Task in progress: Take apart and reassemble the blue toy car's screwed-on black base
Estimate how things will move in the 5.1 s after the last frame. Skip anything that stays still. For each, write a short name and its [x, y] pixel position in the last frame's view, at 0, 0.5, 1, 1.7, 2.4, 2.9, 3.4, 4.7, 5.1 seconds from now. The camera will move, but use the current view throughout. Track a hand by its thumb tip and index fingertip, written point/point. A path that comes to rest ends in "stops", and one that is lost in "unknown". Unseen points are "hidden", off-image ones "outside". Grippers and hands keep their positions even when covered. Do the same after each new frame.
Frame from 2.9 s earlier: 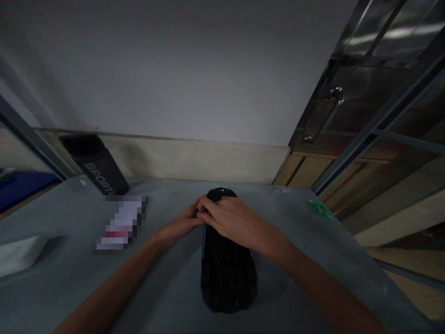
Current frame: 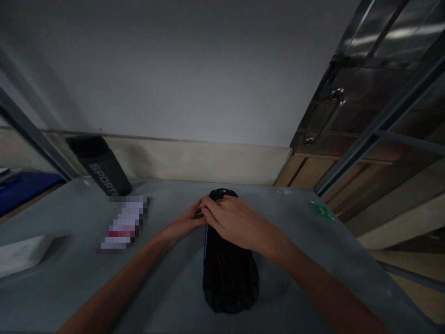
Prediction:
small red-handled screwdriver: hidden hidden [215, 204] [253, 229] stops
left hand: [210, 219]/[214, 201] [211, 219]/[213, 200] [213, 219]/[214, 196] [208, 208]/[209, 193] [204, 210]/[200, 216] [203, 212]/[205, 214] stops
right hand: [205, 212]/[205, 213] [208, 211]/[204, 211] [205, 207]/[208, 209] [245, 210]/[246, 217] [244, 202]/[243, 207] [244, 204]/[242, 208] stops

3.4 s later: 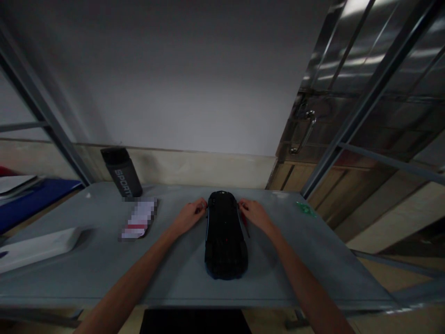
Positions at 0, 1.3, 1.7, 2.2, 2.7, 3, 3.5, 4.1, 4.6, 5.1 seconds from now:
small red-handled screwdriver: [245, 222] [245, 222] [245, 222] [245, 222] [245, 220] [243, 208] [242, 200] [239, 201] [237, 203] [241, 199]
left hand: [204, 210]/[206, 211] [204, 210]/[206, 211] [205, 210]/[206, 211] [208, 206]/[209, 197] [213, 212]/[212, 196] [214, 212]/[213, 194] [211, 208]/[209, 192] stops
right hand: [240, 205]/[237, 209] [240, 206]/[238, 209] [240, 207]/[238, 210] [241, 212]/[238, 211] [242, 213]/[238, 211] [242, 207]/[239, 207] [246, 194]/[242, 192] [242, 198]/[236, 195] [239, 199]/[233, 198] [238, 200]/[231, 194]

